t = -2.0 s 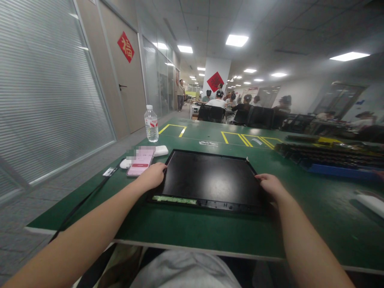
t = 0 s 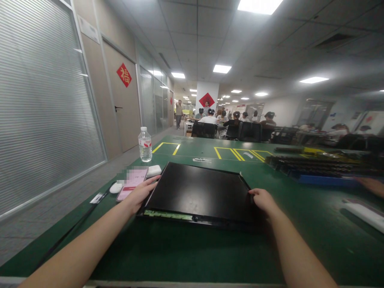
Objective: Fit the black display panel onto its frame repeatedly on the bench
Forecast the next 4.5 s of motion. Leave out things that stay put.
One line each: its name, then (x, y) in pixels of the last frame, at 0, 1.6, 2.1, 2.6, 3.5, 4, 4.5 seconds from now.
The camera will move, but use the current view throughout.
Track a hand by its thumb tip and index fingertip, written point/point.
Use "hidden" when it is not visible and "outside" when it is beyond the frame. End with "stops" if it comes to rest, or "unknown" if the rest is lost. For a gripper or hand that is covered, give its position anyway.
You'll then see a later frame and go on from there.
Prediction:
black display panel: (202, 190) (201, 177) (214, 178) (265, 174) (275, 182) (270, 182) (266, 181)
left hand: (163, 184)/(163, 177) (154, 175)/(156, 166) (158, 173)/(166, 174) (170, 200)/(173, 189) (171, 204)/(174, 194) stops
right hand: (255, 199)/(247, 194) (250, 181)/(248, 177) (268, 179)/(261, 179) (287, 182)/(285, 181) (286, 190)/(287, 189) (274, 187)/(273, 183) (272, 192)/(277, 190)

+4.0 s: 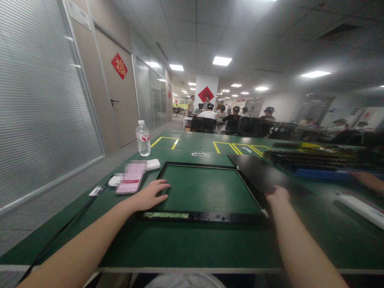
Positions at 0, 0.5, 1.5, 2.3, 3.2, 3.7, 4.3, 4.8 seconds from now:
black display panel: (267, 175) (264, 174) (245, 164) (209, 172) (194, 174) (196, 175) (199, 178) (199, 181)
left hand: (169, 196)/(172, 187) (169, 196)/(170, 187) (167, 190)/(170, 179) (159, 173)/(164, 169) (152, 170)/(154, 164) (155, 172)/(158, 165) (158, 175)/(160, 169) (160, 178)/(163, 171)
right hand: (271, 180)/(270, 176) (269, 185)/(274, 183) (266, 172)/(270, 171) unknown

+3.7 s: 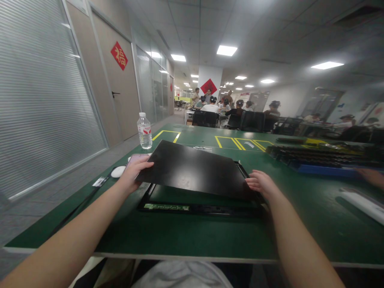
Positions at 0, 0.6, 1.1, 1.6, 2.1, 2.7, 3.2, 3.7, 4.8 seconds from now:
black display panel: (197, 169) (199, 172) (200, 174) (202, 174) (202, 176) stops
left hand: (156, 164)/(158, 158) (159, 168)/(161, 162) (161, 170)/(164, 164) (165, 172)/(168, 166) (165, 174)/(168, 167) (167, 175)/(167, 167) stops
right hand: (249, 176)/(251, 171) (253, 177)/(250, 172) (252, 177)/(251, 173) (254, 178)/(253, 173) (254, 179)/(251, 174) (253, 178)/(250, 175) (251, 179)/(249, 177) stops

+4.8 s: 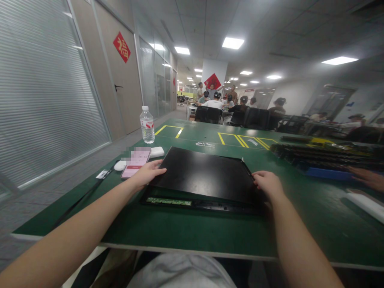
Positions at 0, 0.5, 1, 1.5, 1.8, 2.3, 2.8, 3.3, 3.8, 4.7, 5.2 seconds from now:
left hand: (170, 171)/(169, 162) (170, 172)/(169, 163) (169, 172)/(168, 164) (170, 172)/(168, 165) (170, 172)/(167, 164) (168, 167)/(166, 162) (168, 170)/(167, 168) (166, 174)/(166, 172) (164, 175)/(165, 171) (165, 175)/(165, 171) (166, 191)/(174, 176)

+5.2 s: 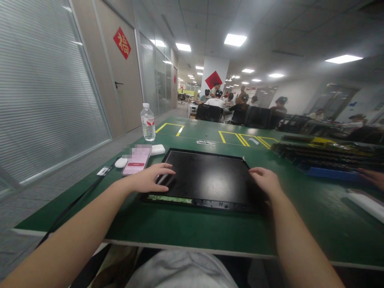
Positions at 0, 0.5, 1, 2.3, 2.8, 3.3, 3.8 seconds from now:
left hand: (167, 189)/(175, 174) (163, 194)/(176, 175) (163, 194)/(177, 177) (160, 171)/(164, 167) stops
right hand: (253, 175)/(249, 173) (247, 179)/(241, 176) (246, 179)/(241, 176) (257, 186)/(250, 178) stops

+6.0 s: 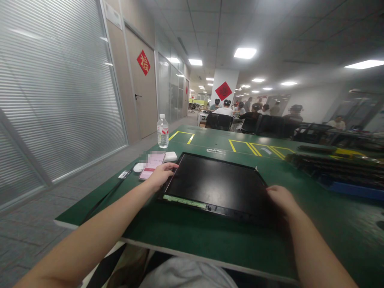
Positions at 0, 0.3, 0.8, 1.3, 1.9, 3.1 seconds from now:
left hand: (174, 175)/(179, 167) (176, 173)/(177, 166) (180, 172)/(178, 165) (177, 176)/(180, 171) (181, 174)/(181, 171) (185, 173)/(184, 167)

